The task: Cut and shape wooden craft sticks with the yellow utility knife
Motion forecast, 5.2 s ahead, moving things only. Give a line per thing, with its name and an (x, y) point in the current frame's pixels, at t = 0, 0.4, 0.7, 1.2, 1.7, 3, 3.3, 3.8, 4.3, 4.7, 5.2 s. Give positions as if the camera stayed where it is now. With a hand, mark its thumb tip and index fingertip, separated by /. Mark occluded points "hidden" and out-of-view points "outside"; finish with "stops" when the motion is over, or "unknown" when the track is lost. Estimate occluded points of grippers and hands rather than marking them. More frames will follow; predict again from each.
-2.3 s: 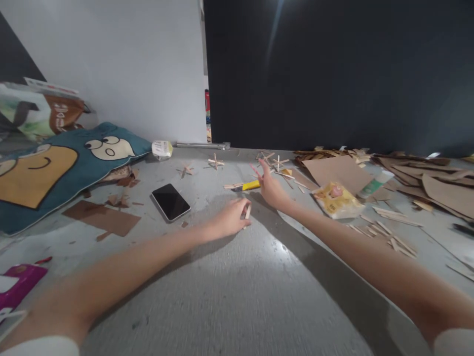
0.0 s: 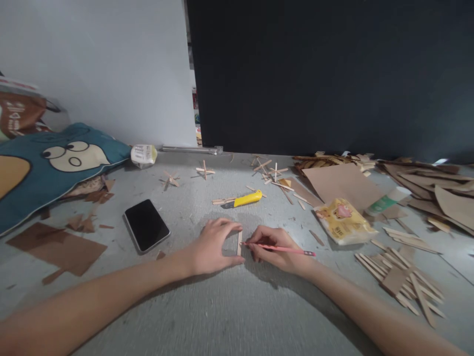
pink pencil: (280, 248) (280, 247) (283, 247) (265, 225) (295, 236) (282, 251) stops
left hand: (244, 262)/(244, 231) (244, 261)/(243, 231) (243, 261)/(243, 230) (243, 259)/(244, 231) (243, 258)/(243, 230) (244, 263)/(245, 233) (244, 263)/(244, 233) (243, 263)/(244, 233) (244, 260)/(245, 233) (235, 246)/(244, 228) (241, 268)/(243, 229)
right hand: (248, 246)/(253, 250) (248, 246)/(252, 251) (250, 241)/(253, 246) (258, 217)/(251, 205) (272, 213)/(260, 206) (248, 249)/(255, 253) (247, 249)/(255, 253) (248, 251)/(257, 254) stops

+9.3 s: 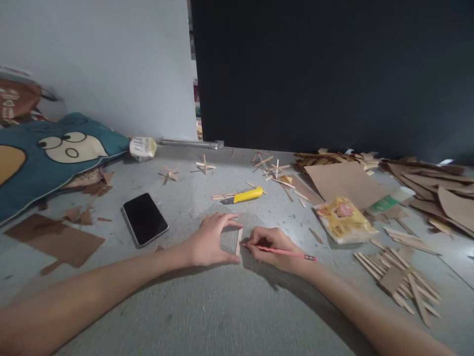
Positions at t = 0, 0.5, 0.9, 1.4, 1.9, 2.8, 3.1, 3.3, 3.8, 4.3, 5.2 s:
pink pencil: (280, 251) (280, 252) (280, 251) (279, 250) (279, 250) (280, 252) (280, 252) (286, 242) stops
left hand: (240, 264)/(242, 225) (239, 264)/(242, 225) (239, 264)/(242, 225) (240, 265)/(243, 226) (239, 264)/(242, 223) (239, 264)/(242, 224) (239, 263)/(243, 221) (231, 255)/(247, 225) (232, 241)/(235, 241) (217, 220)/(227, 221) (242, 273)/(242, 246)
right hand: (249, 251)/(258, 252) (250, 251)/(256, 252) (248, 251)/(257, 251) (247, 249)/(256, 250) (247, 250)/(256, 251) (247, 250)/(257, 251) (246, 249)/(257, 251) (252, 235)/(257, 239) (255, 230)/(259, 235) stops

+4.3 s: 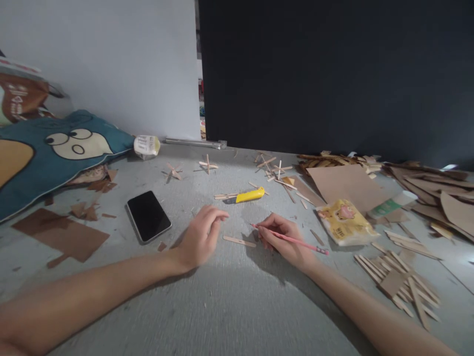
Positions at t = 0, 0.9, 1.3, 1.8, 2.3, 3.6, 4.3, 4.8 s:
pink pencil: (290, 239) (288, 241) (284, 251) (281, 251) (283, 251) (283, 252) (282, 253) (287, 248)
left hand: (220, 219)/(230, 220) (243, 271)/(243, 245) (240, 266)/(240, 241) (239, 264)/(240, 241) stops
right hand: (258, 227)/(260, 233) (257, 229)/(259, 235) (250, 243)/(261, 249) (248, 245)/(260, 251) (248, 245)/(261, 251) (249, 245)/(262, 251) (248, 246)/(261, 251) (257, 231)/(261, 237)

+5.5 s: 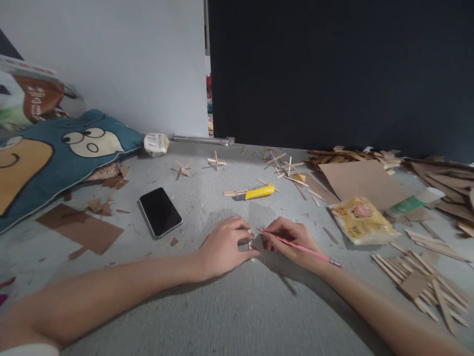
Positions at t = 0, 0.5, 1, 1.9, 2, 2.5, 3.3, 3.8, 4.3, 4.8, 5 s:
left hand: (259, 254)/(255, 244) (255, 264)/(255, 230) (255, 263)/(256, 230) (255, 262)/(255, 230) (254, 262)/(255, 230) (255, 262)/(255, 230) (256, 263)/(255, 230) (256, 263)/(254, 230) (247, 247)/(251, 241) (239, 234)/(246, 238) (245, 233)/(242, 236)
right hand: (264, 236)/(267, 240) (259, 248)/(268, 252) (259, 248)/(267, 253) (259, 249)/(268, 251) (259, 250)/(268, 252) (259, 249)/(268, 251) (259, 250)/(268, 252) (259, 250)/(269, 252) (266, 230)/(274, 237) stops

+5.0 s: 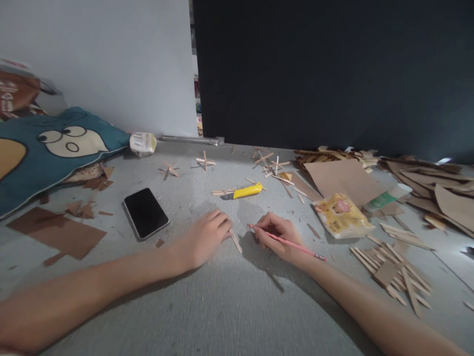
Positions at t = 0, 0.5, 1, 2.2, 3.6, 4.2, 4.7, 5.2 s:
left hand: (233, 232)/(231, 236) (234, 231)/(229, 239) (235, 237)/(229, 244) (238, 239)/(238, 247) (238, 240)/(237, 247) (239, 240)/(238, 248) (232, 233)/(236, 238) (235, 232)/(230, 237)
right hand: (253, 229)/(260, 236) (248, 241)/(256, 245) (248, 241)/(259, 244) (247, 245)/(261, 246) (246, 246)/(261, 248) (246, 244)/(262, 248) (255, 224)/(264, 230) (258, 217)/(256, 218)

